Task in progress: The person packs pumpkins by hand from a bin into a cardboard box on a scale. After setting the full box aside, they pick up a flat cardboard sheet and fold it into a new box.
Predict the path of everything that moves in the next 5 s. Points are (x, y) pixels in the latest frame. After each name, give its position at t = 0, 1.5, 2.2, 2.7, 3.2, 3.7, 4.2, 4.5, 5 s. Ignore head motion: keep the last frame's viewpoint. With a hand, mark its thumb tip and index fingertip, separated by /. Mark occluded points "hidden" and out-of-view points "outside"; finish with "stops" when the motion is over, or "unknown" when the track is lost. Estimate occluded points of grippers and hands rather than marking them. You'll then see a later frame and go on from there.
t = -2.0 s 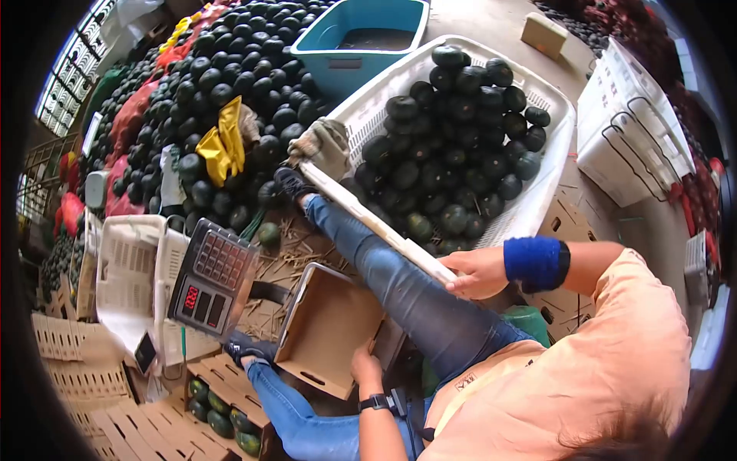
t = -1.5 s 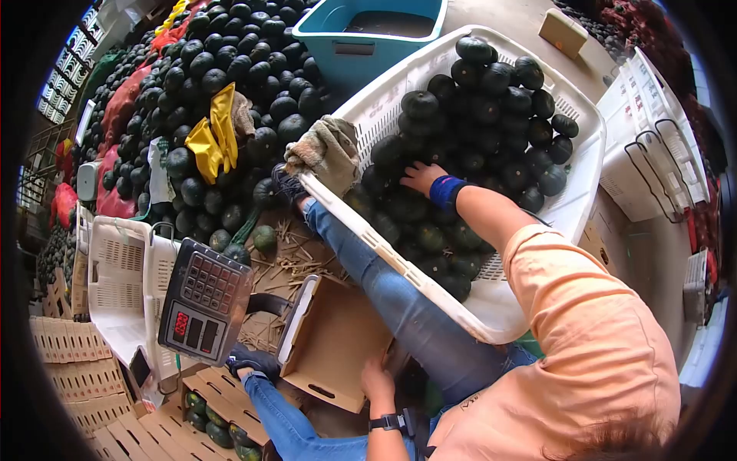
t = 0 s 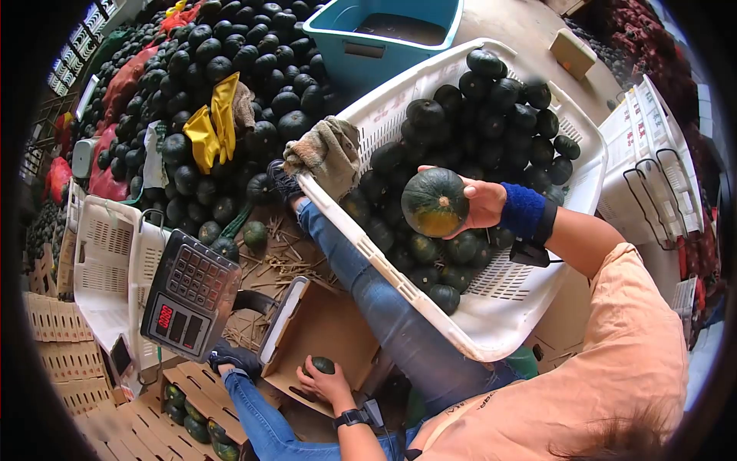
green pumpkin: (321, 366) (319, 369) (295, 361) stops
green pumpkin with yellow patch: (435, 202) (335, 345) (335, 345) (335, 345) (335, 342) (338, 354) (330, 352) stops
green pumpkin with yellow patch: hidden hidden (427, 297) (328, 384) (327, 387) stops
green pumpkin: hidden hidden hidden hidden (444, 209) (409, 184) hidden hidden hidden
green pumpkin: hidden hidden hidden hidden (435, 280) (424, 280) (438, 258) (387, 304) (322, 312)
left hand: (333, 366)/(307, 358) (331, 381)/(308, 356) (389, 389)/(353, 319) (344, 381)/(319, 374) (346, 347)/(325, 332) (355, 356)/(350, 350) (340, 348)/(324, 335) (422, 361)/(329, 318) (323, 312)/(306, 302)
right hand: (467, 190)/(421, 173) (442, 234)/(432, 210) (452, 258)/(381, 260) (444, 313)/(421, 292) (461, 201)/(433, 187) (441, 283)/(417, 273) (437, 234)/(416, 255) (456, 326)/(395, 265) (380, 211)/(393, 192)

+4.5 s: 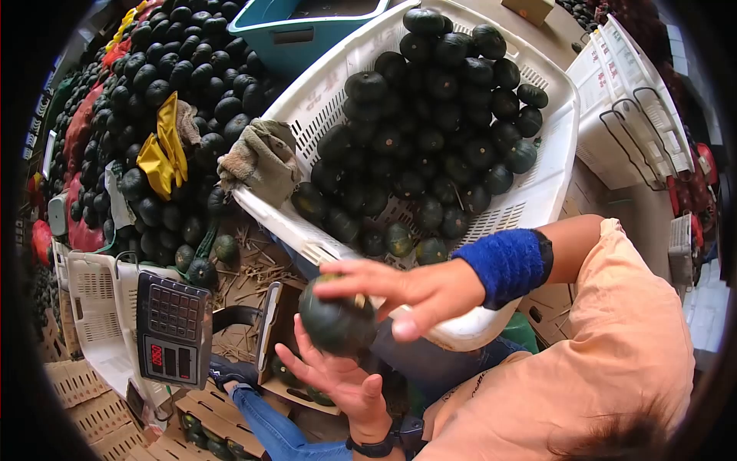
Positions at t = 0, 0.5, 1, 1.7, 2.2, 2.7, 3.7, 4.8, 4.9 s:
cardboard box: (297, 352) (297, 352) (297, 352) (297, 352) (316, 342) (321, 329) (239, 459) (213, 443) (213, 443)
green pumpkin: (282, 369) (282, 369) (282, 369) (282, 369) (282, 369) (282, 369) outside outside outside
green pumpkin with yellow patch: (318, 354) (320, 355) (321, 356) (321, 356) (321, 356) (321, 356) outside (206, 448) (206, 448)
green pumpkin with yellow patch: (324, 389) (324, 389) (324, 389) (324, 389) (324, 389) (324, 389) outside outside outside
green pumpkin: (337, 315) (303, 314) (302, 312) (302, 312) (302, 312) (302, 312) outside (191, 448) (191, 448)
green pumpkin with yellow patch: hidden (334, 182) (385, 202) (340, 328) (342, 321) (342, 321) outside (182, 430) (182, 430)
left hand: (373, 380)/(279, 342) (302, 315)/(285, 308) (296, 364)/(292, 353) (346, 331)/(317, 325) (291, 409)/(279, 414) (307, 384)/(316, 386) outside outside outside
right hand: (400, 345)/(324, 282) (339, 200)/(350, 176) (382, 157)/(356, 190) (334, 320)/(310, 310) (254, 374)/(246, 331) (301, 310)/(315, 299) unknown

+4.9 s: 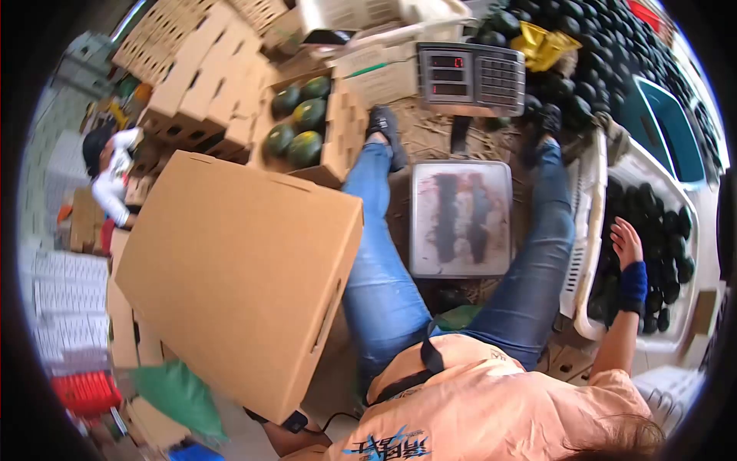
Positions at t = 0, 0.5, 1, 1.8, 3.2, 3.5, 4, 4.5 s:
cardboard box: (240, 282) (482, 190) (452, 205) stops
green pumpkin: hidden hidden hidden (610, 244) (484, 187) stops
green pumpkin with yellow patch: hidden hidden hidden hidden (629, 211) (545, 203) (488, 191) (439, 198)
left hand: (223, 351)/(254, 324) (497, 232)/(495, 226) (464, 290)/(469, 281) (459, 307)/(455, 289) (610, 212)/(593, 181) (527, 183)/(560, 188) (475, 173)/(493, 176) (442, 180)/(436, 188)
right hand: (623, 224)/(618, 218) (633, 227)/(625, 222) (633, 230)/(629, 227) (646, 223)/(626, 216) (659, 212)/(625, 177) (652, 205)/(638, 192) (579, 244)/(580, 240) (560, 247)/(573, 243)

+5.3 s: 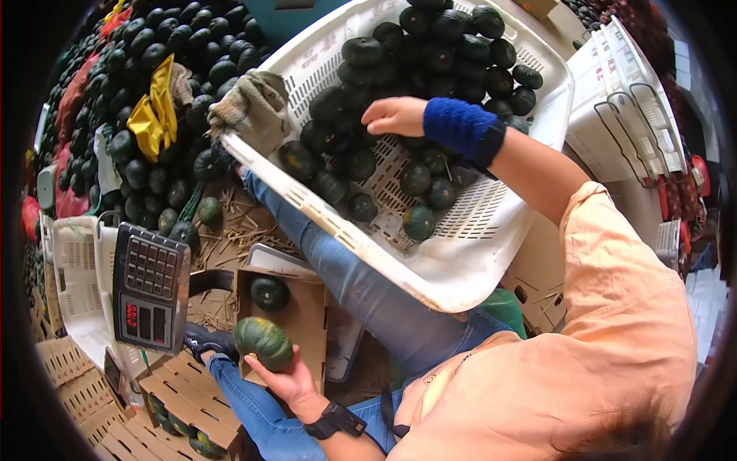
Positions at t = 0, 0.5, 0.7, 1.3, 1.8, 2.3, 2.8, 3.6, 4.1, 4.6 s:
green pumpkin: (264, 343) (279, 330) stops
green pumpkin: (416, 179) (408, 184) (400, 181) (287, 362) (299, 360) (295, 374) (295, 375) (290, 366) (271, 433) (364, 200)
green pumpkin: hidden hidden hidden hidden (422, 57) (269, 340) (303, 301) stops
left hand: (245, 359)/(251, 338) (273, 332)/(261, 324) (264, 332)/(250, 325) (256, 380)/(261, 345) (314, 356)/(286, 352) (296, 381)/(277, 385) (272, 389)/(272, 397) (304, 355)/(280, 365) (249, 424)/(256, 382) (354, 364)/(367, 317)
right hand: (368, 134)/(361, 126) (421, 196)/(399, 179) (390, 184)/(383, 171) (355, 154)/(335, 138) (419, 68)/(418, 43) (286, 363)/(249, 329) (261, 271)/(256, 260) (263, 268)/(267, 256) (299, 445)/(245, 415) (377, 229)/(343, 166)

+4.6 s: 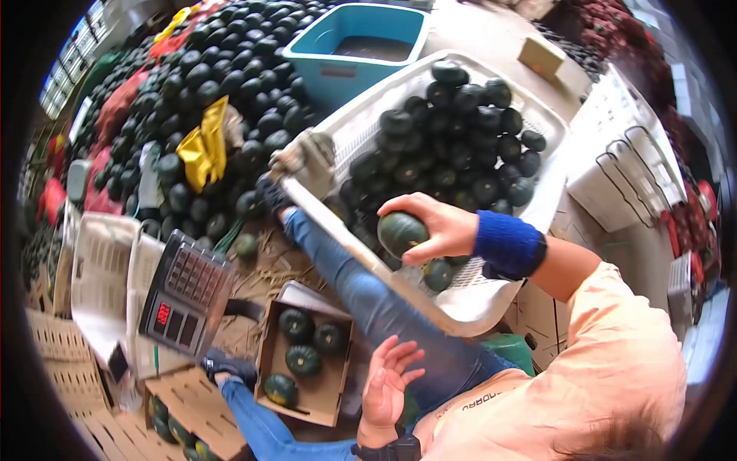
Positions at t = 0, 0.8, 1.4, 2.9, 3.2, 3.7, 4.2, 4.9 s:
cardboard box: (305, 361) (305, 361) (305, 361) (302, 360) (273, 390) outside outside hidden
green pumpkin: (296, 324) (296, 324) (296, 324) (296, 324) (245, 333) outside hidden hidden
green pumpkin with yellow patch: (280, 390) (280, 390) (280, 390) (280, 390) (244, 421) outside hidden hidden
green pumpkin: (303, 361) (303, 361) (303, 361) (303, 361) (261, 387) outside hidden hidden
green pumpkin: (330, 338) (330, 338) (330, 338) (330, 338) (297, 350) outside hidden hidden
green pumpkin: hidden (388, 136) (366, 162) (319, 394) (294, 434) outside hidden hidden
foldable cardboard sheet: hidden hidden hidden hidden hidden hidden (566, 350) (551, 288)
stack of flat cardboard sheets: hidden hidden hidden hidden hidden hidden (565, 358) (561, 302)
left hand: (381, 370)/(393, 337) (378, 346)/(403, 338) (376, 345)/(403, 333) (297, 401)/(308, 402) (288, 454)/(286, 447) outside outside outside
right hand: (409, 259)/(386, 211) (380, 134)/(398, 125) (367, 162)/(361, 162) (294, 316)/(305, 307) (260, 314)/(259, 309) unknown

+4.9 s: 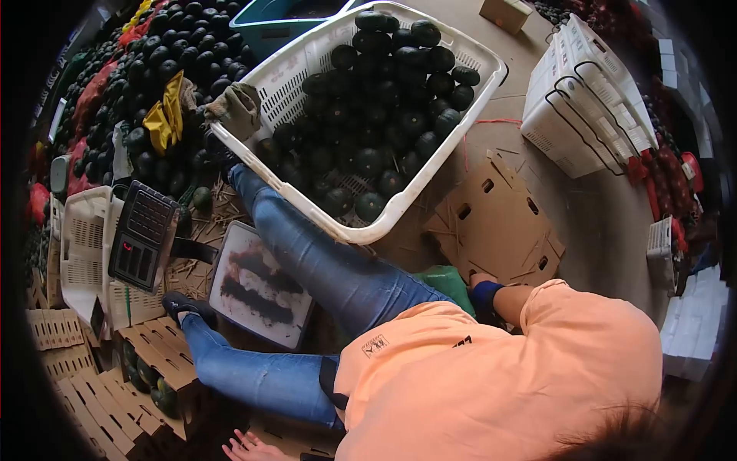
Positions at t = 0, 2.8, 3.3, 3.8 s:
foldable cardboard sheet: (497, 225) hidden (215, 279) (248, 322)
stack of flat cardboard sheets: (497, 233) (97, 234) stops

